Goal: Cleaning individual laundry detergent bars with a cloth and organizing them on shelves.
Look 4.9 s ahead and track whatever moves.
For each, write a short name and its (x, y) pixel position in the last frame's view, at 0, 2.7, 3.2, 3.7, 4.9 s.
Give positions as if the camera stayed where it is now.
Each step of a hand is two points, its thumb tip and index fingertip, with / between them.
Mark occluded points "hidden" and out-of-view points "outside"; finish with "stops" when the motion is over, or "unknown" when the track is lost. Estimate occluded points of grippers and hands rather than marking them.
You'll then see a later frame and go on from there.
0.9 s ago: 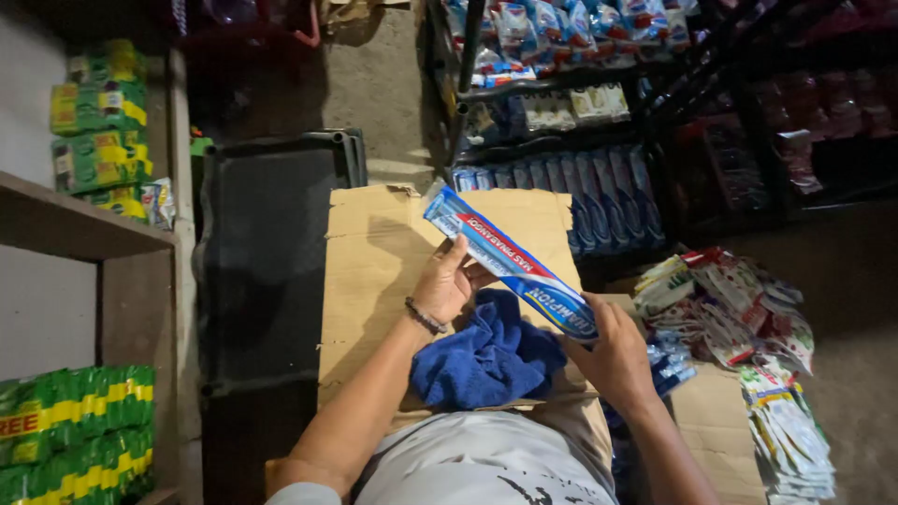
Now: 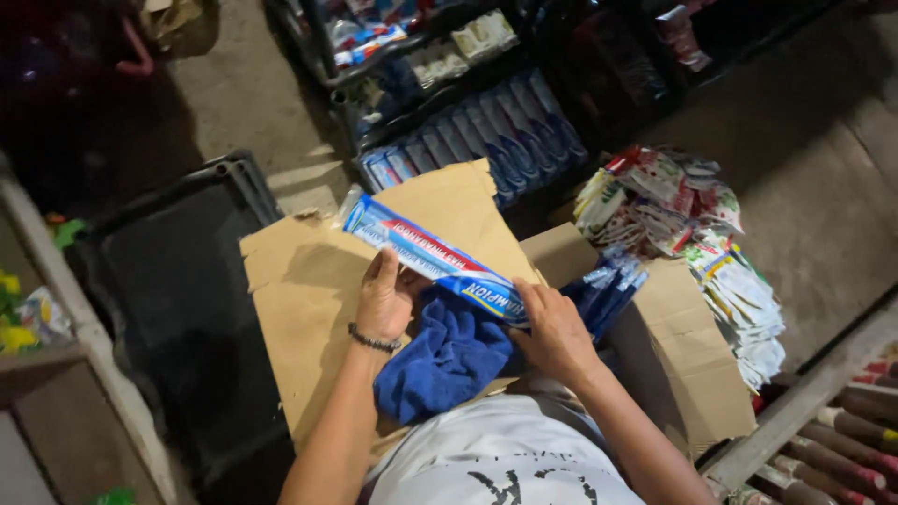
blue Champion detergent bar: (438, 260) (539, 86) (521, 97) (477, 123) (477, 123)
right hand: (513, 339)/(516, 279) (583, 190)/(569, 191) (562, 197)/(559, 189) (549, 307)/(554, 288) (766, 271)/(818, 222)

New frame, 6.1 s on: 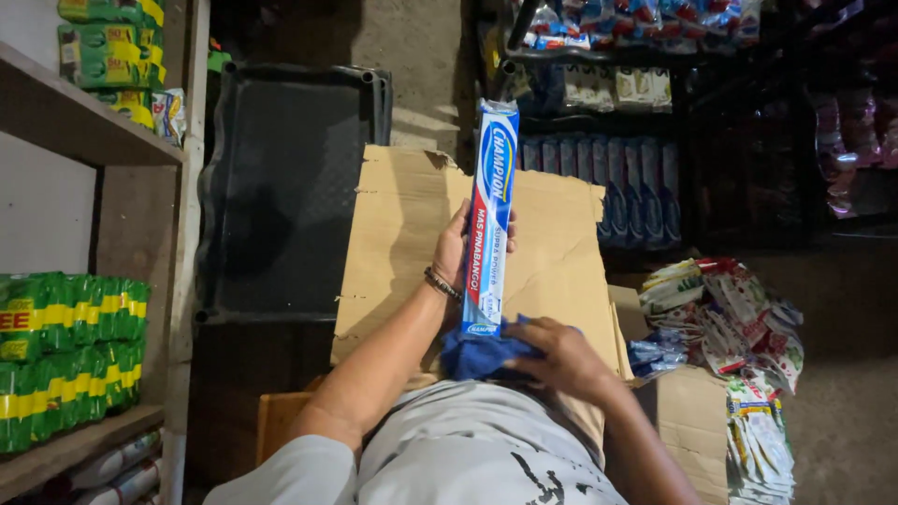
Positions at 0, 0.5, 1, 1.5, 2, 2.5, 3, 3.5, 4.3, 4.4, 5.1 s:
blue Champion detergent bar: (490, 219) (509, 225) (506, 226) (513, 219) (510, 259) (502, 264) (493, 261) (508, 244) (516, 243) (513, 244) (509, 246)
blue cloth: (488, 352) (618, 239) (488, 232) (472, 328) (572, 164) (555, 180) (561, 177) (536, 203) (618, 164) (624, 174) (554, 164)
left hand: (466, 196)/(500, 204) (490, 198)/(515, 214) (487, 201)/(511, 216) (491, 200)/(518, 207) (507, 214)/(523, 249) (511, 208)/(525, 244) (508, 213)/(515, 242) (506, 205)/(513, 234) (515, 203)/(527, 244) (514, 202)/(533, 241) (515, 216)/(519, 231)
right hand: (511, 370)/(504, 334) (626, 255)/(650, 237) (504, 257)/(488, 226) (469, 355)/(466, 321) (580, 197)/(601, 135) (546, 191)/(554, 168) (565, 190)/(574, 167) (542, 209)/(540, 194) (622, 179)/(625, 151) (630, 189)/(640, 159) (563, 184)/(560, 157)

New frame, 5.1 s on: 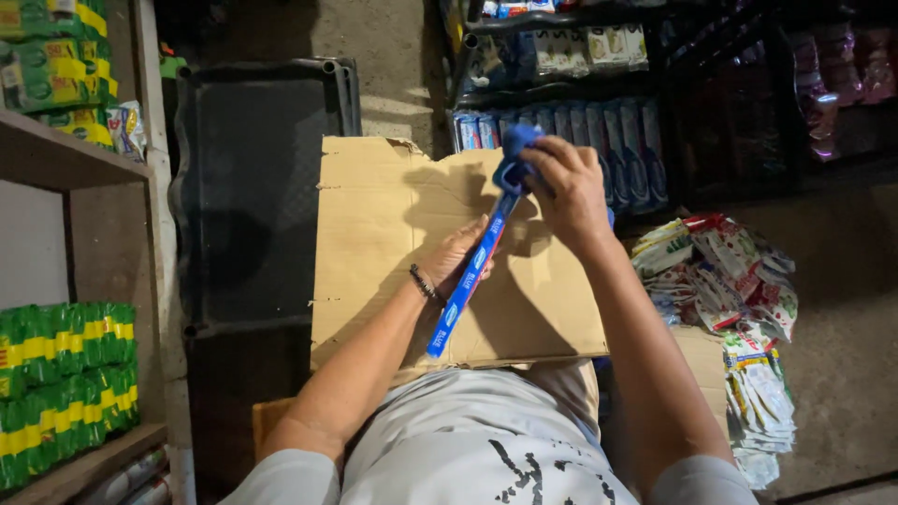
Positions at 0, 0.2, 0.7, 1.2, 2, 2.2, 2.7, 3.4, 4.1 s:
blue Champion detergent bar: (481, 250) (481, 237) (485, 246) (491, 270) (483, 253) (490, 235) (483, 253) (476, 246) (474, 241)
blue cloth: (519, 159) (481, 231) (465, 277) (591, 168) (503, 295) (481, 331) (533, 156) (500, 171) (474, 255)
left hand: (484, 218)/(490, 233) (483, 216)/(489, 229) (494, 251)/(494, 222) (504, 246)/(498, 241) (458, 202)/(495, 208) (474, 199)/(505, 219) (474, 212)/(497, 237) (472, 214)/(487, 215) (476, 213)/(484, 210)
right hand: (526, 182)/(518, 156) (496, 240)/(478, 224) (471, 309)/(463, 279) (605, 161)/(599, 136) (470, 319)/(454, 308) (457, 378)/(439, 370) (546, 168)/(530, 148) (503, 197)/(493, 171) (465, 275)/(457, 261)

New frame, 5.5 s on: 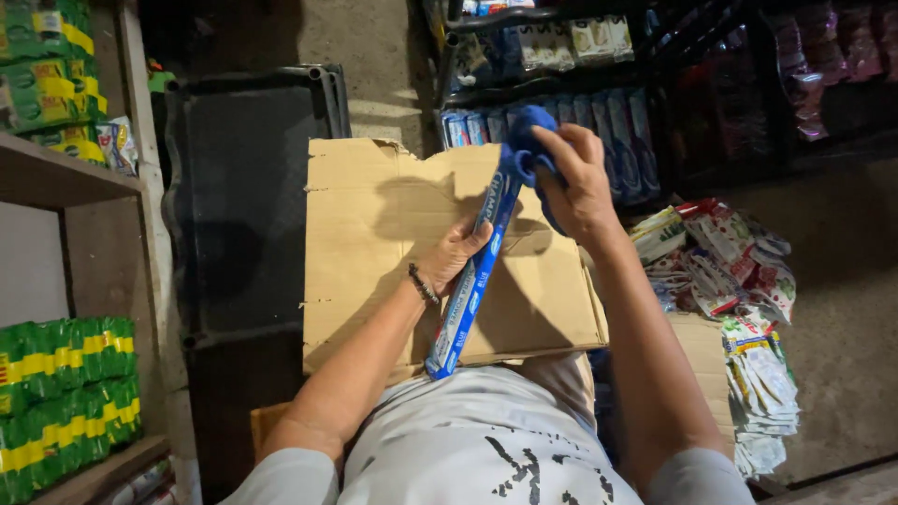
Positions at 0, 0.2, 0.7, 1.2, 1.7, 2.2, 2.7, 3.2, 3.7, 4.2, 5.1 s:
blue Champion detergent bar: (477, 260) (473, 262) (461, 219) (462, 247) (471, 257) (473, 262) (458, 208) (420, 156) (452, 162) (489, 237) (475, 243)
blue cloth: (532, 147) (504, 156) (443, 342) (472, 213) (574, 155) (523, 168) (476, 338) (484, 368) (509, 324) stops
left hand: (488, 229)/(491, 227) (472, 218)/(488, 212) (450, 191)/(464, 210) (462, 208)/(474, 227) (466, 201)/(491, 213) (462, 213)/(495, 227) (445, 187)/(448, 162) (388, 126)/(405, 91) (421, 136)/(424, 115) (393, 215)/(411, 204) (332, 210)/(374, 204)
right hand: (538, 170)/(534, 133) (510, 176)/(501, 153) (459, 370)/(422, 358) (484, 219)/(467, 212) (579, 150)/(572, 126) (525, 191)/(513, 173) (470, 378)/(449, 363) (500, 382)/(475, 362) (517, 286)/(513, 256) (603, 249)/(601, 232) (599, 251)/(591, 237)

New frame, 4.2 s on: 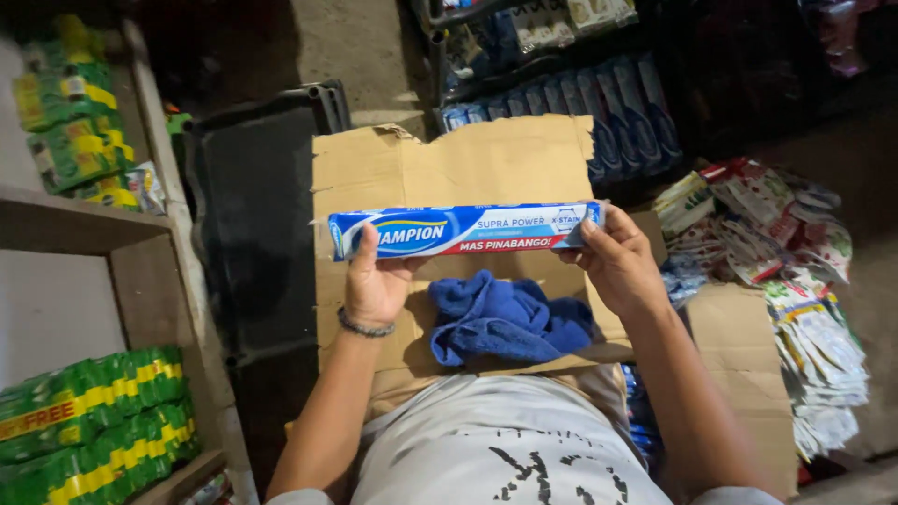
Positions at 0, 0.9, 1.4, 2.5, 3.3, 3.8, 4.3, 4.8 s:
blue Champion detergent bar: (467, 231) (454, 240) (451, 241) (464, 243) (457, 245) (453, 246) (454, 248) (479, 230)
left hand: (366, 226)/(385, 211) (305, 231)/(348, 218) (302, 237)/(343, 219) (304, 236)/(340, 211) (310, 231)/(348, 213) (307, 232)/(349, 218) (302, 236)/(347, 216) (318, 222)/(359, 197)
right hand: (587, 224)/(584, 206) (585, 226)/(575, 214) (594, 220)/(577, 220) (597, 226)/(596, 231) (597, 225)/(596, 229) (592, 225)/(592, 231) (593, 224)/(591, 229) (638, 227)/(611, 229)

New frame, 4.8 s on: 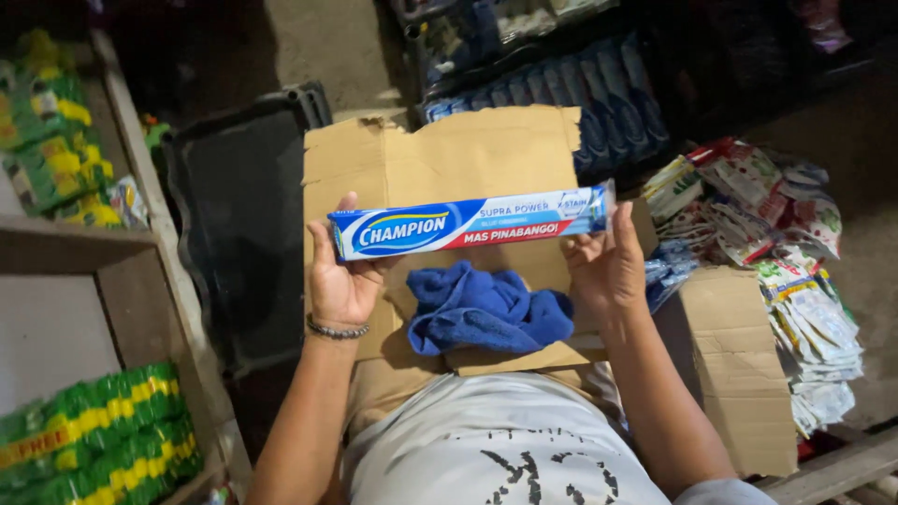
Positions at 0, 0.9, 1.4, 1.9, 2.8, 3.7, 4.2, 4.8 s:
blue Champion detergent bar: (470, 223) (563, 197) (598, 192) (599, 168) (476, 106) (464, 128) (458, 150) (572, 92)
left hand: (309, 225)/(349, 198) (400, 205)/(429, 197) (451, 212)/(445, 204) (519, 248)/(523, 224) (508, 187)/(477, 181) (476, 157)/(466, 152) (471, 167)/(459, 165) (537, 253)/(547, 221)
right hand: (629, 210)/(603, 213) (603, 210)/(603, 203) (623, 201)/(623, 190) (608, 173)/(613, 156) (479, 241)/(509, 187) (498, 256)/(521, 199) (517, 247)/(535, 192) (593, 173)/(608, 153)

